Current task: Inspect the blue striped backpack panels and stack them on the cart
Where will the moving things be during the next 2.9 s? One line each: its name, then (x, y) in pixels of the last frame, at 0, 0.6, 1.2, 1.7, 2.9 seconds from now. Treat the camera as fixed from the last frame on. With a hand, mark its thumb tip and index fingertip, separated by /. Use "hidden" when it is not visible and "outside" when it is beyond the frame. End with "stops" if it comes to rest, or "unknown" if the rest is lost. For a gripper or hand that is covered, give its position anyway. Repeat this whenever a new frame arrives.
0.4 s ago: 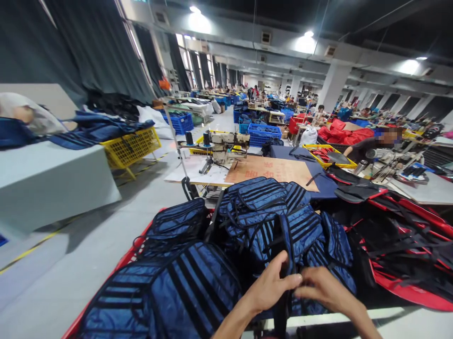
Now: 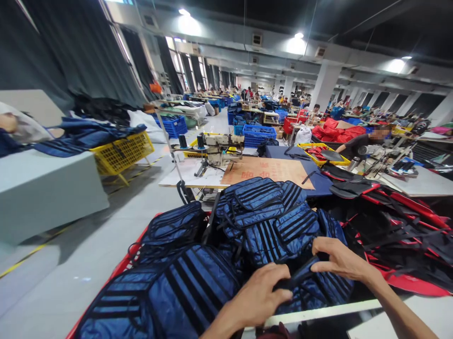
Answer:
blue striped backpack panel: (301, 278) (281, 239) (287, 251) (278, 253) (216, 277)
left hand: (289, 292)/(287, 288) (246, 230)/(252, 225) (253, 259)/(249, 259) (211, 252)/(215, 251) (134, 296)/(133, 291)
right hand: (311, 268)/(317, 262) (323, 224)/(322, 229) (309, 219)/(302, 213) (320, 219)/(317, 217) (247, 234)/(249, 239)

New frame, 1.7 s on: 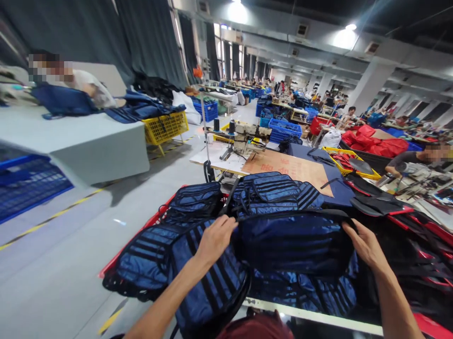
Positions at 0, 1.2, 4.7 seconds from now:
blue striped backpack panel: (292, 245) (230, 250) (207, 275)
left hand: (234, 226)/(237, 226) (178, 241)/(175, 238) (288, 250)/(291, 253)
right hand: (344, 224)/(339, 222) (269, 219)/(268, 224) (292, 251)/(288, 264)

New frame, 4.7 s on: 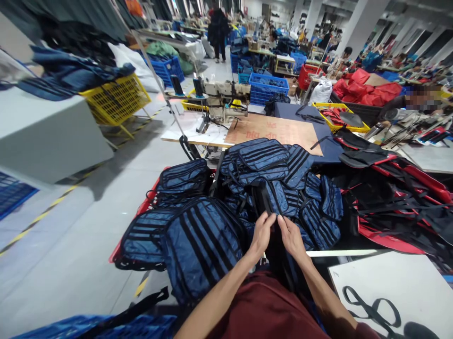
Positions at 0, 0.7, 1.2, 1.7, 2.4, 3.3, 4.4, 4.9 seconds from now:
blue striped backpack panel: (273, 217) (319, 235) (297, 214) (287, 215) (281, 210) (298, 209) (299, 223) (294, 234)
left hand: (276, 216)/(279, 217) (175, 195)/(171, 205) (271, 197)/(275, 199) unknown
right hand: (279, 216)/(277, 228) (342, 206)/(341, 220) (292, 225)/(290, 226) (314, 220)/(304, 206) (313, 210)/(317, 214) (327, 208)/(324, 200) unknown

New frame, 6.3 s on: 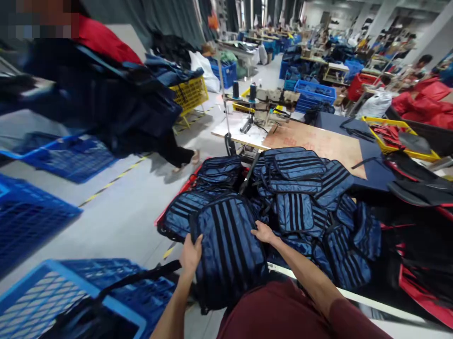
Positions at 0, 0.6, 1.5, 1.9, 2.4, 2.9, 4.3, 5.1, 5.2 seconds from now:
blue striped backpack panel: (294, 213) (294, 213) (298, 218) (317, 243) (312, 248) (303, 240) (316, 230) (301, 237) (304, 235)
left hand: (201, 234)/(197, 235) (239, 256)/(241, 247) (297, 206)/(298, 208) (332, 241)/(329, 241) (304, 197)/(301, 201) (288, 200)/(286, 202) (251, 214)/(247, 203) (339, 245)/(328, 241) (350, 266)/(338, 258)

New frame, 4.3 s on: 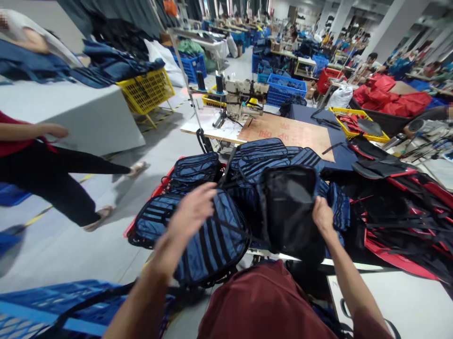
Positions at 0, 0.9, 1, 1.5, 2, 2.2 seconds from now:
blue striped backpack panel: (292, 212) (275, 217) (278, 214) (291, 222) (291, 202) (298, 212)
left hand: (215, 195)/(213, 188) (294, 210)/(287, 209) (302, 224)/(293, 221) (252, 207)/(259, 207) (241, 207)/(249, 197) (259, 217)/(270, 207)
right hand: (318, 197)/(315, 204) (283, 241)/(287, 245) (307, 230)/(303, 228) (317, 232)/(324, 228) (324, 194)/(324, 196) (305, 211)/(307, 198)

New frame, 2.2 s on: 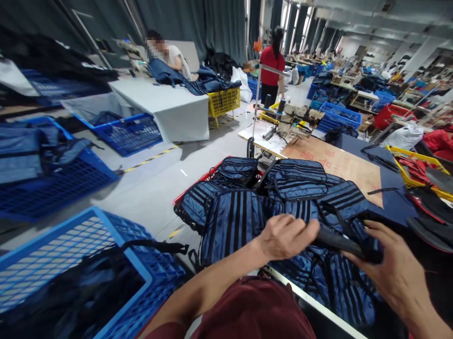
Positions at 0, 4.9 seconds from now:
blue striped backpack panel: (340, 245) (230, 175)
left hand: (307, 232)/(318, 227) (241, 181)/(238, 175)

